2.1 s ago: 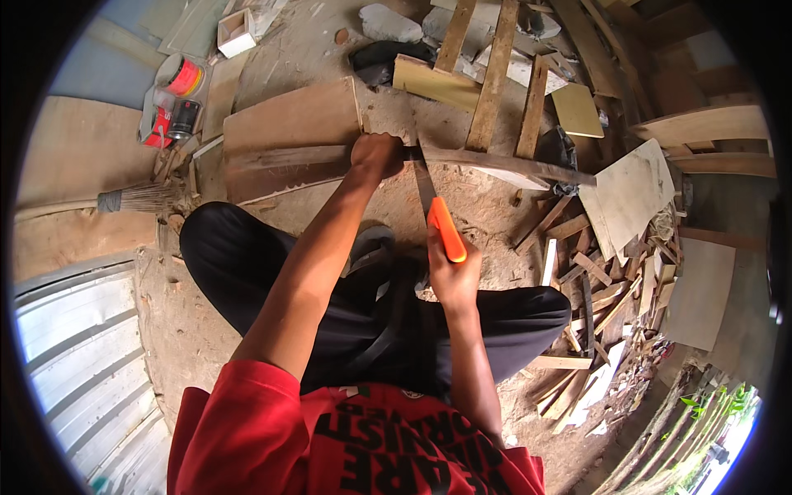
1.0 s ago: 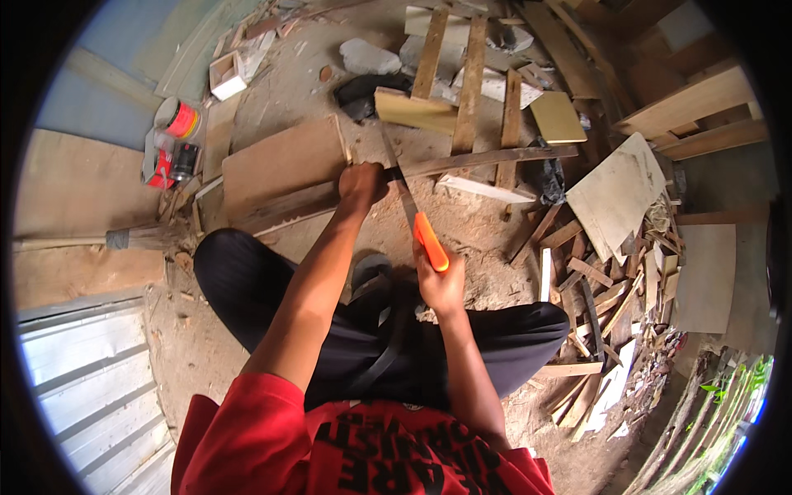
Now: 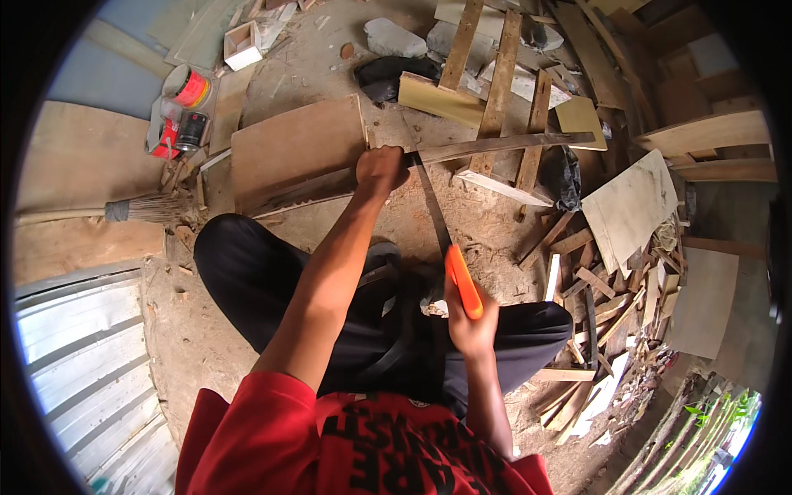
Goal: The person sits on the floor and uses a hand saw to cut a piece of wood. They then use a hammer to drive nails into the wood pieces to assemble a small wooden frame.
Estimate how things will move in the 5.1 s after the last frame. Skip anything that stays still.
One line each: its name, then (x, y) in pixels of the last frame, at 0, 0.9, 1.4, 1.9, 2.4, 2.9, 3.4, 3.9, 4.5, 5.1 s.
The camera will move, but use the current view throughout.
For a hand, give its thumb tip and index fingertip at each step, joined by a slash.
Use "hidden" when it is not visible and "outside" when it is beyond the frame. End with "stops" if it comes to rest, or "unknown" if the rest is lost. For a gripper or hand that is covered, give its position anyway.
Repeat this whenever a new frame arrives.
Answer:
hand saw with orange handle: (442, 233) (448, 279) (437, 243) (431, 184) (440, 230) (445, 264) (431, 198) (430, 186) (442, 229) (454, 249)
right hand: (449, 283)/(453, 293) (459, 338)/(463, 349) (437, 284)/(443, 296) (424, 197)/(430, 207) (449, 278)/(449, 286) (455, 323)/(459, 330) (433, 228)/(440, 239) (427, 207)/(432, 216) (445, 273)/(448, 283) (457, 299)/(460, 307)

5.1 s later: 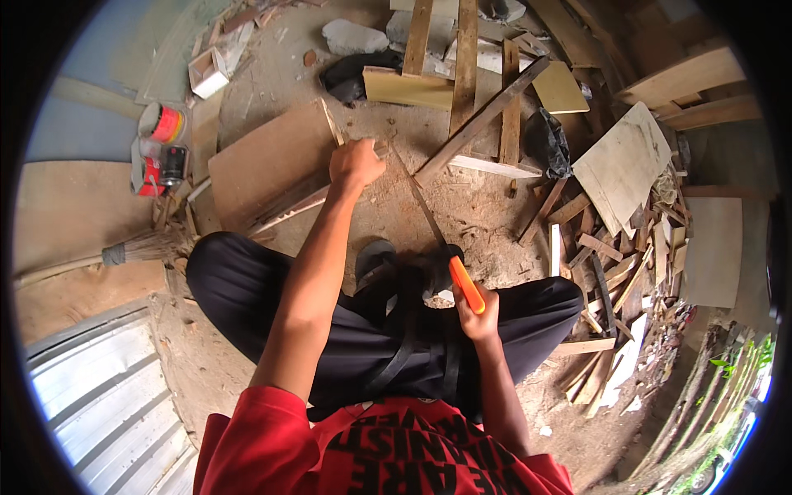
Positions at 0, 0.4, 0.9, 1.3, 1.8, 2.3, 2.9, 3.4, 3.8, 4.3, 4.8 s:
hand saw with orange handle: (438, 235) (412, 205) (444, 197) (437, 200) (439, 209) (436, 210) (441, 214) (449, 208) (441, 206) stops
claw hammer with wooden handle: hidden hidden hidden hidden hidden (595, 325) (595, 325) (595, 325) (595, 325) (588, 316) (583, 308)
short brown wood strip: (303, 192) (345, 184) (311, 202) (367, 213) (438, 225) (410, 215) (444, 217) (494, 246) (603, 305) (565, 272) (491, 257)
left hand: (377, 159)/(370, 151) (373, 190)/(352, 182) (307, 177)/(308, 209) (370, 186)/(362, 211) (451, 211)/(433, 226) (414, 193)/(411, 215) (462, 196)/(452, 200) (504, 236)/(500, 222) (607, 306)/(610, 281) (573, 235)/(567, 230) (485, 216)/(481, 228)
right hand: (455, 286)/(460, 294) (425, 260)/(432, 251) (472, 240)/(478, 229) (481, 250)/(487, 242) (480, 257)/(489, 253) (488, 252)/(498, 252) (465, 261)/(473, 241) (523, 244)/(536, 239) (573, 351)/(573, 350) (589, 299)/(578, 298) (585, 297)/(580, 302)

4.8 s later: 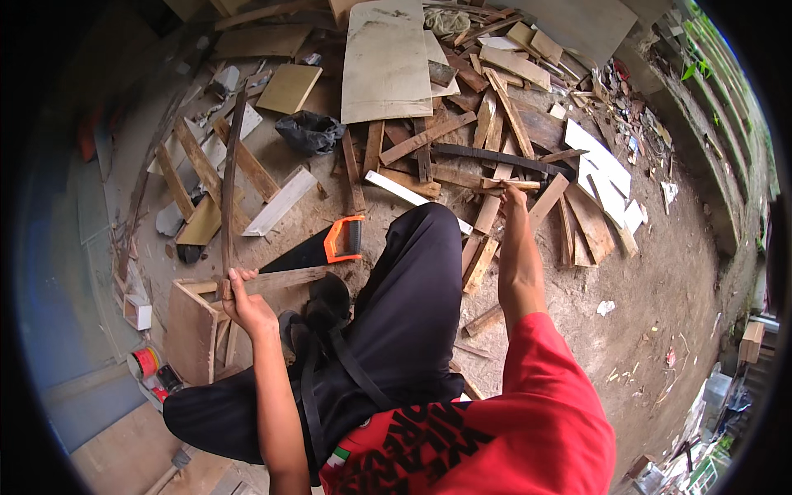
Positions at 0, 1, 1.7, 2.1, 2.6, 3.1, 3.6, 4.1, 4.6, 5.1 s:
claw hammer with wooden handle: (514, 186) (452, 188) (279, 212) (292, 244) (317, 241) (308, 249) (356, 309) (323, 211) (388, 183) (354, 230)
short brown wood strip: (275, 281) (224, 273) (284, 212) (285, 201) (297, 198) (296, 196) (290, 200) (291, 205) (302, 213) (316, 216)
left hand: (231, 271)/(242, 277) (225, 242)/(241, 262) (292, 198)/(293, 214) (293, 190)/(292, 203) (306, 196)/(302, 210) (303, 198)/(300, 214) (298, 197)/(294, 215) (299, 204)/(292, 217) (308, 205)/(303, 215) (323, 209)/(316, 215)
right hand: (503, 177)/(505, 185) (447, 210)/(442, 209) (290, 268)/(296, 258) (309, 283)/(326, 289) (333, 276)/(356, 282) (325, 280)/(348, 291) (291, 330)/(292, 306) (312, 310)/(308, 297) (368, 306)/(355, 290) (376, 281)/(380, 301)

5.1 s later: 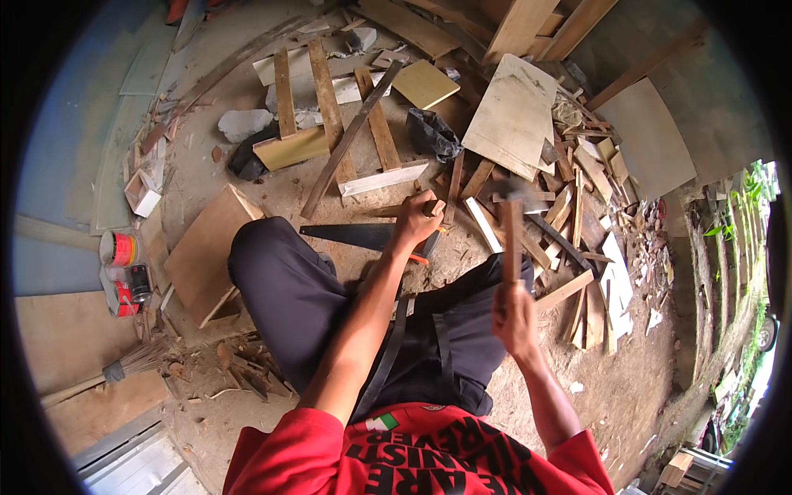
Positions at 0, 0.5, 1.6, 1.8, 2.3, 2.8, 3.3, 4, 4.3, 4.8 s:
claw hammer with wooden handle: (512, 241) (491, 257) (559, 238) (462, 233) (469, 243) (610, 335) (548, 249) (571, 236) (470, 236) (534, 227)
short brown wood strip: (434, 208) (433, 206) (414, 181) (420, 184) (424, 193) (417, 195) (423, 193) (416, 183) (428, 195) (398, 175)
left hand: (443, 206)/(436, 207) (439, 205)/(433, 205) (430, 179)/(414, 185) (431, 184)/(415, 189) (435, 192)/(422, 196) (428, 194)/(421, 190) (431, 195)/(428, 190) (431, 187)/(423, 183) (436, 201)/(429, 191) (424, 185)/(410, 180)
right hand: (520, 285)/(499, 302) (492, 291)/(476, 307) (518, 289)/(484, 288) (465, 269)/(451, 283) (471, 290)/(458, 297) (531, 341)/(490, 300) (501, 299)/(487, 311) (486, 278)/(492, 302) (454, 276)/(467, 295) (485, 273)/(496, 300)

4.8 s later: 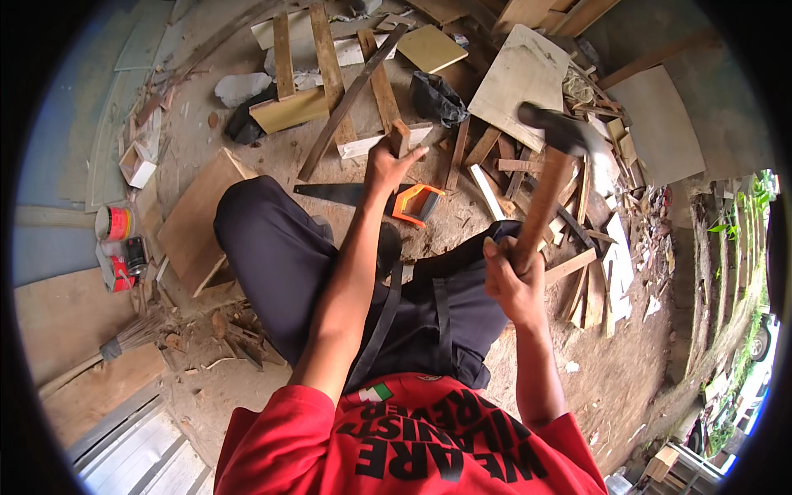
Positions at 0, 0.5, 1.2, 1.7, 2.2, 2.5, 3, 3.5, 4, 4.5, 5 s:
hand saw with orange handle: (358, 196) (358, 196) (358, 196) (358, 196) (358, 196) (358, 196) (358, 196) (358, 196) (370, 199) (475, 212) (584, 139)
claw hammer with wooden handle: (542, 198) (501, 218) (513, 156) (447, 170) (439, 199) (606, 242) (474, 199) (446, 191) (445, 200) stops
short brown wood strip: (398, 139) (372, 146) (391, 148) (398, 155) (406, 158) (398, 157) (384, 150) (304, 148) (254, 155) (303, 137) (407, 132)
left hand: (425, 150)/(411, 144) (397, 145)/(383, 149) (415, 146)/(402, 152) (421, 153)/(408, 156) (422, 157)/(409, 159) (422, 159)/(410, 160) (403, 147)/(394, 148) (333, 132)/(322, 125) (295, 128)/(285, 129) (340, 78)/(330, 85) (408, 45)/(404, 38)
right hand: (488, 243)/(499, 272) (467, 257)/(473, 280) (499, 221)/(469, 245) (466, 219)/(456, 249) (457, 232)/(456, 261) (537, 287)/(495, 273) (472, 227)/(469, 248) (444, 211)/(449, 197) (407, 225)/(411, 213) (537, 199)/(526, 212) (581, 199)/(550, 202)

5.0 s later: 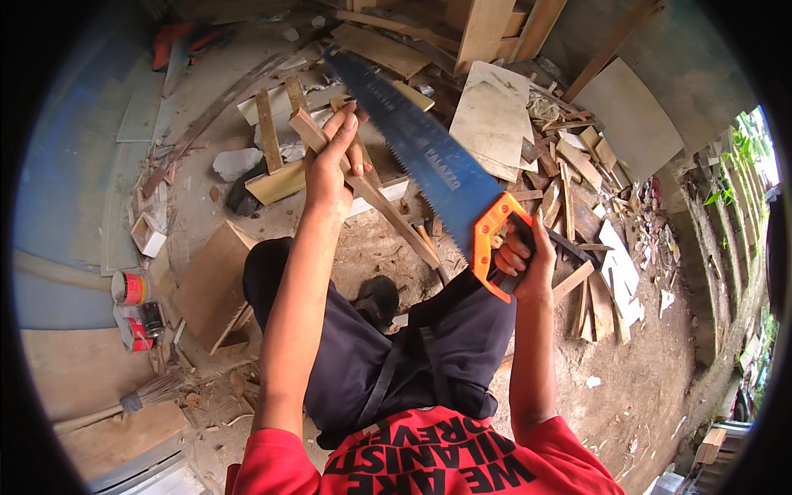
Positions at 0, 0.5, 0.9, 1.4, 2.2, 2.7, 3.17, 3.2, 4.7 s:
hand saw with orange handle: (439, 167) (398, 174) (391, 170) (396, 167) (540, 198) (531, 225) stops
short brown wood strip: (369, 192) (340, 201) (337, 199) (342, 198) (347, 186) (365, 218) (386, 230) (385, 227) (354, 211)
long dark wood strip: (319, 168) (319, 168) (319, 168) (319, 168) (319, 168) (319, 168) (319, 168) (319, 168) (192, 298)
left hand: (352, 120)/(354, 110) (333, 136)/(337, 129) (345, 144)/(341, 135) (354, 154)/(348, 137) (379, 165)/(376, 152) (376, 201)/(368, 199) (370, 211)/(357, 197) (364, 211)/(343, 192) (270, 323)/(236, 324)
right hand: (543, 214)/(513, 226) (501, 214)/(486, 230) (483, 213)/(474, 237) (490, 217)/(482, 239) (539, 221)/(528, 220) (411, 262)/(424, 244) (406, 273)/(415, 260) (409, 271)/(418, 259) (374, 260)/(386, 255)

